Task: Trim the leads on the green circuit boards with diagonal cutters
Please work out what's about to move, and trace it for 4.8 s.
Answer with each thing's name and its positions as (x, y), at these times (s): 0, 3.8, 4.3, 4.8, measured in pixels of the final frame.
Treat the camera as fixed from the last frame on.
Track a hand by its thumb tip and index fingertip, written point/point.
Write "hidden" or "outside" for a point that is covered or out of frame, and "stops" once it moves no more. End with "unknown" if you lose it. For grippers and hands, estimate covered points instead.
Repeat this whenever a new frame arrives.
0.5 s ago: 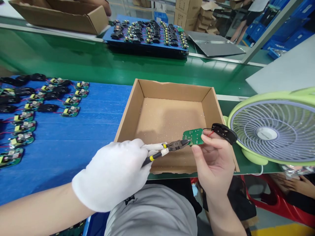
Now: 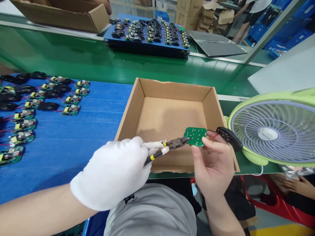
diagonal cutters with black and yellow handles: (166, 147) (146, 127) (144, 125) (142, 124)
green circuit board with wired black plug: (195, 136) (168, 156) (163, 156) (164, 155)
left hand: (139, 152)/(153, 146) (167, 159)/(154, 171) unknown
right hand: (192, 146)/(199, 141) (178, 147)/(178, 145) (171, 148)/(171, 149) (173, 146)/(170, 147)

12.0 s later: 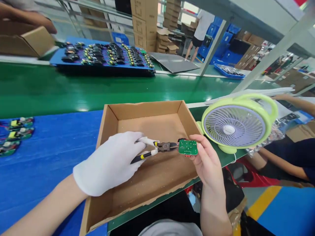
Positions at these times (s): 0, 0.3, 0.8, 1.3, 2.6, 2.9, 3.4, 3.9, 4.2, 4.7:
diagonal cutters with black and yellow handles: (157, 148) (160, 153) (159, 152) (162, 157) (162, 157) (161, 158) (161, 158) (163, 156) stops
green circuit board with wired black plug: (188, 147) (185, 149) (185, 153) (184, 156) (184, 155) stops
left hand: (138, 151)/(149, 149) (143, 155)/(149, 154) (141, 157)/(144, 153) (140, 161)/(142, 159) (136, 156)/(137, 163) (134, 155)/(134, 164) (131, 156)/(136, 161) (139, 160)/(140, 160) (140, 158)/(143, 157) (153, 163)/(146, 151)
right hand: (196, 141)/(189, 138) (192, 142)/(188, 135) (191, 145)/(189, 139) (189, 146)/(187, 141) (188, 146)/(186, 141) (188, 148)/(185, 142) (185, 146)/(184, 142) (186, 146)/(183, 142) stops

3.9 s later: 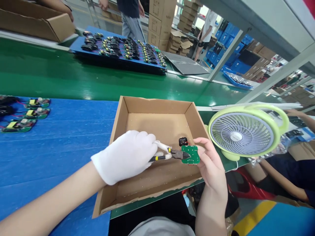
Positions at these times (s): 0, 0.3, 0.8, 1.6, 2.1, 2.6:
diagonal cutters with black and yellow handles: (169, 153) (170, 153) (168, 152) (164, 149) stops
left hand: (147, 154)/(147, 154) (148, 152)/(151, 151) (160, 158)/(154, 146) (156, 155)/(155, 145) (159, 155)/(159, 143) (160, 155)/(157, 147)

